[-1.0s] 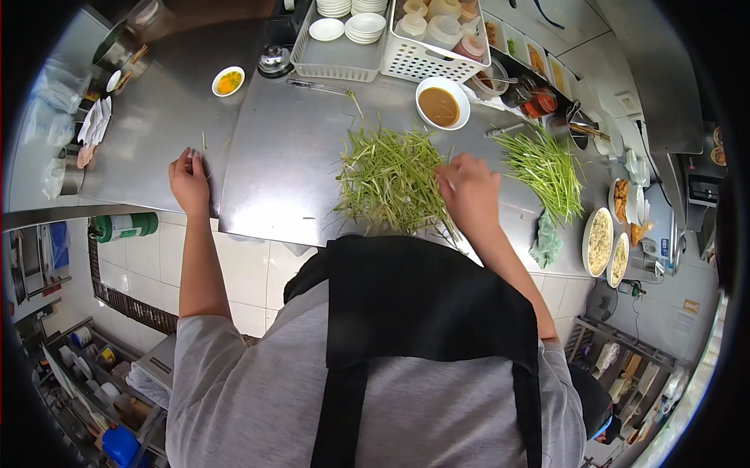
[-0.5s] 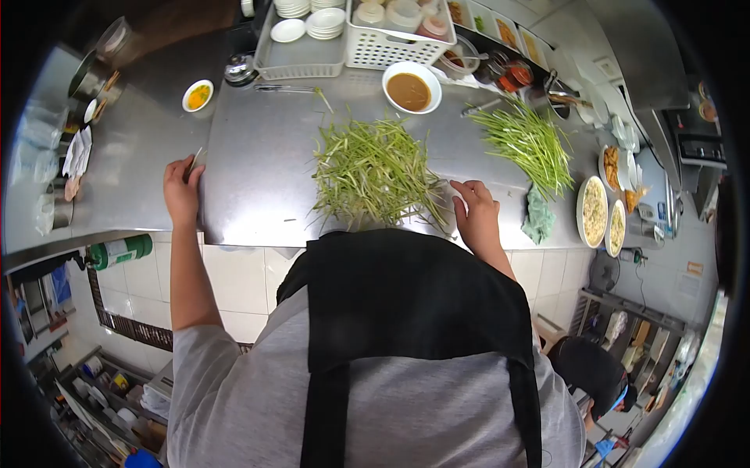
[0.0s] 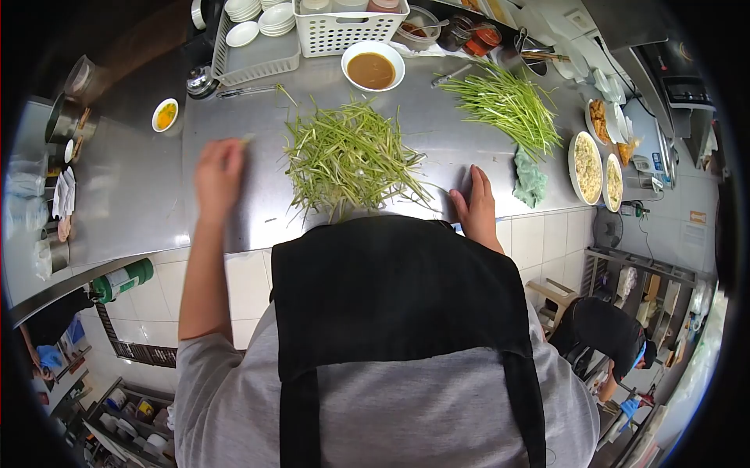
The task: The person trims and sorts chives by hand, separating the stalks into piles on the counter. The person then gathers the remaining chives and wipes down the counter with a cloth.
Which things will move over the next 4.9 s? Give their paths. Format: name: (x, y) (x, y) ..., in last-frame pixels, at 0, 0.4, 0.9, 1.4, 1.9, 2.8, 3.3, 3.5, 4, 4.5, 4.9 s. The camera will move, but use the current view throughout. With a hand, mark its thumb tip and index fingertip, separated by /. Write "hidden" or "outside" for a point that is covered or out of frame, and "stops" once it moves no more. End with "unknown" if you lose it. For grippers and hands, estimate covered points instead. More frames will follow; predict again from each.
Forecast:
pile of pale green chive trimmings: (349, 158) (349, 158) (345, 148) (340, 153) (344, 158) (335, 148) (279, 138) (245, 143) (205, 144) (210, 171) (235, 178)
green cleaning cloth: (529, 179) (529, 179) (529, 179) (529, 179) (529, 179) (529, 179) (523, 162) (507, 167) (414, 137) (354, 144) (432, 156)
left hand: (238, 148)/(237, 144) (294, 126)/(275, 95) (343, 198)/(313, 135) (315, 127)/(296, 83) (339, 205)/(333, 119) (346, 167)/(336, 127) (274, 146)/(263, 118) (242, 154)/(229, 129) (205, 162)/(179, 137) (208, 185)/(183, 169) (232, 189)/(208, 175)
right hand: (452, 191)/(475, 166) (415, 204)/(450, 156) (381, 172)/(388, 106) (382, 204)/(399, 127) (371, 191)/(392, 122) (342, 181)/(333, 158) (520, 172)/(535, 160) (502, 179)/(511, 174) (432, 128)/(427, 123) (355, 146)/(352, 128) (437, 149)/(442, 127)

